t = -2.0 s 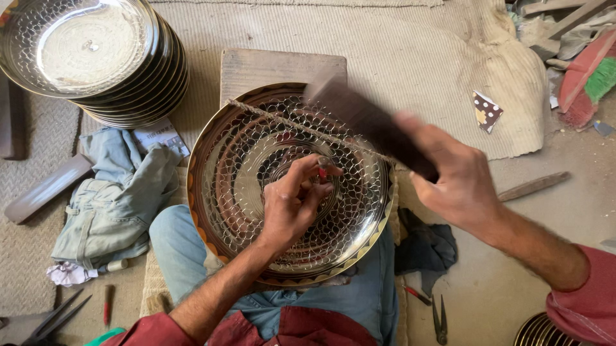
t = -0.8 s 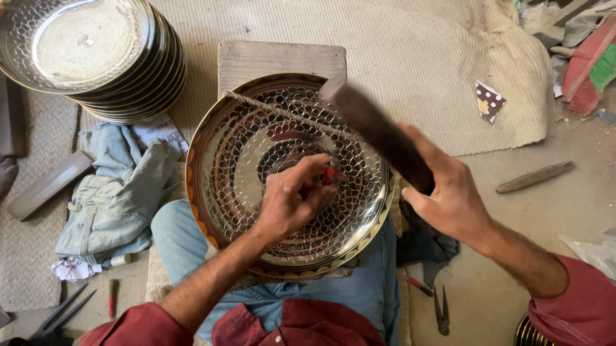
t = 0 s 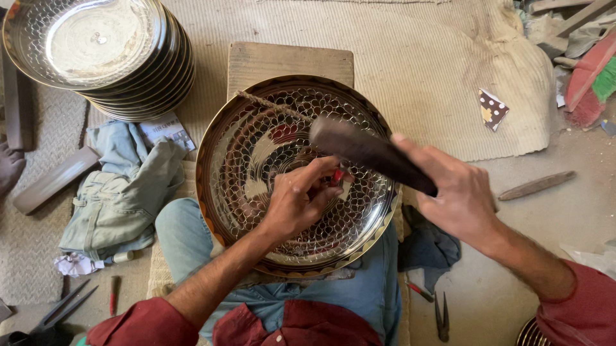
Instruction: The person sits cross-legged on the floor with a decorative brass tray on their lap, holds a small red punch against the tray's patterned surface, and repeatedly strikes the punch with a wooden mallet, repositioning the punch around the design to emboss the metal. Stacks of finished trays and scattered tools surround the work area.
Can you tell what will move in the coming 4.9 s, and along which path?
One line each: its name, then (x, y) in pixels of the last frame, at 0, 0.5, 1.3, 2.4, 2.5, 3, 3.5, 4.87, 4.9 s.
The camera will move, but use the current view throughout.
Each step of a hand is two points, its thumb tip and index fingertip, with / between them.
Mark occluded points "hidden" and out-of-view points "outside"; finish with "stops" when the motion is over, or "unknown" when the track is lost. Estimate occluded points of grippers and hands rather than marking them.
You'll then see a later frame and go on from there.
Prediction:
dark wooden mallet: (379, 157) (402, 137) (384, 157) (382, 162) (400, 145) (378, 171) (379, 162) (402, 148) (382, 160)
left hand: (340, 186)/(340, 162) (339, 186)/(342, 161) (337, 181)/(339, 159) (335, 189)/(336, 164) (334, 191)/(335, 165) (329, 192)/(335, 172) (334, 193)/(338, 163) (329, 198)/(334, 166) (329, 198)/(334, 167)
right hand: (418, 183)/(399, 133) (422, 183)/(418, 125) (427, 183)/(408, 124) (421, 197)/(404, 145) (416, 198)/(411, 138) (416, 191)/(413, 135) (418, 193)/(402, 141) (405, 198)/(410, 147) (404, 198)/(410, 147)

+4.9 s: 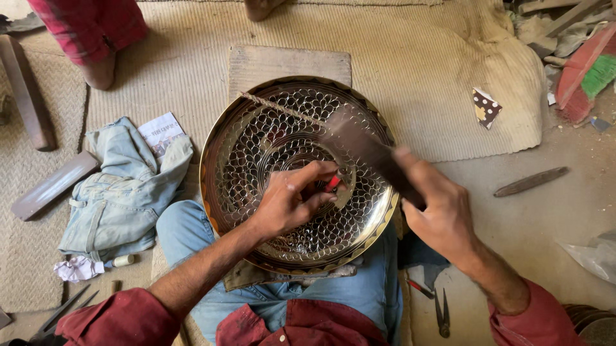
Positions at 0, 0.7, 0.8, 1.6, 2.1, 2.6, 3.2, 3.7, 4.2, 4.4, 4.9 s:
dark wooden mallet: (381, 159) (379, 176) (399, 156) (383, 174) (417, 136) (436, 225) (471, 190) (424, 168) (398, 168) (410, 166) (384, 185)
small red punch: (333, 183) (334, 184) (336, 183) (336, 183) (336, 177) (324, 171) (333, 186) (334, 185) stops
left hand: (329, 198)/(333, 166) (330, 197)/(340, 173) (332, 197)/(339, 169) (332, 198)/(341, 172) (333, 189)/(339, 164) (322, 187)/(328, 153) (332, 199)/(343, 173) (330, 200)/(337, 167) (333, 199)/(340, 167) stops
right hand: (403, 196)/(409, 145) (413, 193)/(404, 148) (411, 198)/(414, 145) (416, 198)/(399, 149) (408, 182)/(420, 135) (387, 238)/(424, 215) (430, 225)/(474, 198) (411, 219)/(423, 166) (408, 211)/(422, 158) (405, 215)/(418, 161) (414, 212)/(419, 166)

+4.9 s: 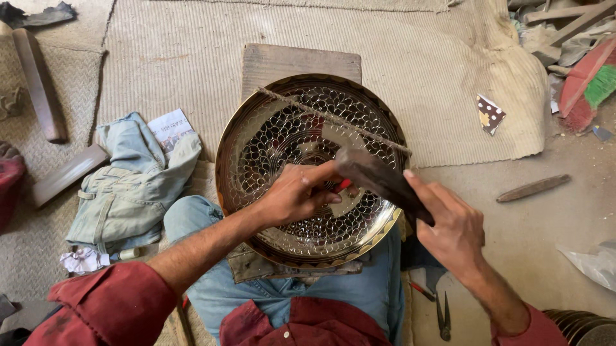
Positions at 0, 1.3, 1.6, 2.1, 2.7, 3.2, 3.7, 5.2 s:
dark wooden mallet: (390, 185) (505, 169) (411, 178) (392, 191) (413, 179) (398, 185) (394, 184) (467, 211)
small red punch: (345, 184) (344, 188) (345, 188) (345, 188) (346, 188) (348, 187) (346, 181) (319, 152)
left hand: (339, 201)/(349, 170) (341, 203)/(355, 174) (339, 203)/(354, 176) (339, 203)/(354, 177) (342, 204)/(356, 173) (339, 202)/(356, 177) (341, 198)/(351, 175) (322, 163)/(323, 139)
right hand: (418, 214)/(426, 167) (425, 208)/(462, 182) (406, 219)/(425, 170) (418, 226)/(423, 175) (418, 221)/(437, 167) (428, 218)/(424, 170) (423, 215)/(425, 177) (414, 238)/(445, 223)

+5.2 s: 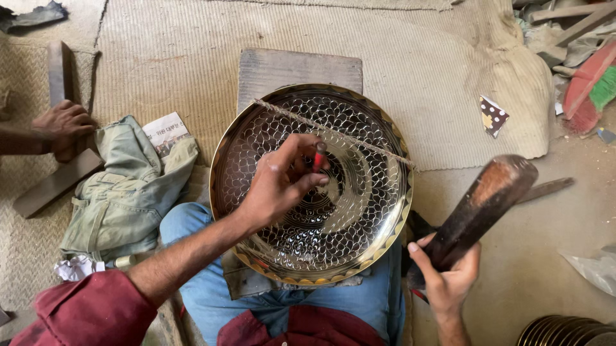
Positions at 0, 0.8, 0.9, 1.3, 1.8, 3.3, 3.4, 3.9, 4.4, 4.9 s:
dark wooden mallet: (470, 219) (434, 146) (513, 118) (393, 147) (387, 163) (396, 159) (425, 136) (397, 158) (442, 247) (473, 228)
small red punch: (319, 160) (328, 169) (327, 166) (329, 166) (332, 167) (336, 164) (333, 158) (333, 160) (346, 173) (348, 182)
left hand: (322, 171)/(322, 146) (326, 183)/(333, 153) (322, 180)/(331, 148) (326, 182)/(332, 149) (331, 183)/(335, 157) (333, 179)/(343, 149) (332, 175)/(338, 140) (332, 176)/(336, 149) (337, 188)/(361, 158) (338, 196)/(369, 171)
right hand: (415, 246)/(447, 231) (443, 180)/(476, 136) (449, 177)/(501, 128) (423, 183)/(427, 131) (428, 187)/(413, 141) (436, 183)/(423, 136) (428, 184)/(447, 122) (441, 186)/(420, 137) (386, 260)/(421, 242) (419, 254)/(472, 235)

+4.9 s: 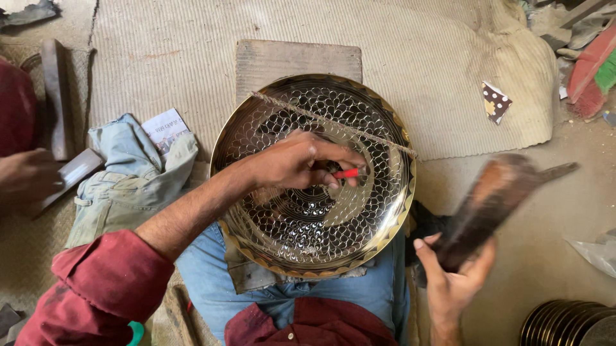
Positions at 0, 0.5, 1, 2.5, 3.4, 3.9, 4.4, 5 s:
dark wooden mallet: (476, 216) (433, 201) (453, 196) (428, 184) (409, 188) (447, 194) (466, 172) (453, 159)
small red punch: (349, 173) (349, 175) (350, 175) (352, 164) (352, 166) (354, 165) (356, 167) (355, 159)
left hand: (340, 188)/(371, 162) (343, 188)/(372, 163) (339, 183)/(372, 163) (344, 181)/(369, 148) (346, 181)/(370, 156) (348, 182)/(370, 150) (348, 180)/(373, 152) (348, 175)/(369, 143)
right hand: (423, 243)/(476, 223) (413, 239)/(444, 202) (411, 235)/(445, 191) (427, 220)/(452, 179) (421, 226)/(439, 184) (418, 230)/(460, 192) (424, 219)/(467, 176) (420, 208)/(448, 163)

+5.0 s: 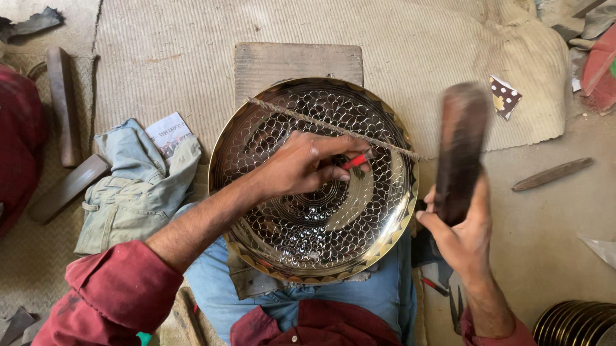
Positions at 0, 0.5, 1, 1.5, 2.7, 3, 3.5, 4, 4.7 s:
dark wooden mallet: (459, 159) (433, 156) (417, 163) (443, 155) (405, 114) (489, 54) (385, 97) (375, 91) (372, 118)
small red punch: (357, 161) (360, 160) (361, 159) (360, 162) (322, 141) stops
left hand: (350, 177)/(371, 145) (350, 175)/(373, 140) (350, 174)/(375, 140) (350, 177)/(374, 143) (331, 159)/(321, 128) (332, 162)/(323, 130) (331, 159)/(322, 128) (331, 157)/(323, 127) (331, 156)/(329, 128)
right hand: (425, 209)/(454, 162) (428, 203)/(460, 148) (431, 202)/(448, 151) (429, 203)/(457, 152) (441, 143)/(433, 92) (436, 133)/(490, 52) (419, 144)/(403, 81) (414, 140)/(394, 74) (421, 137)/(385, 84)

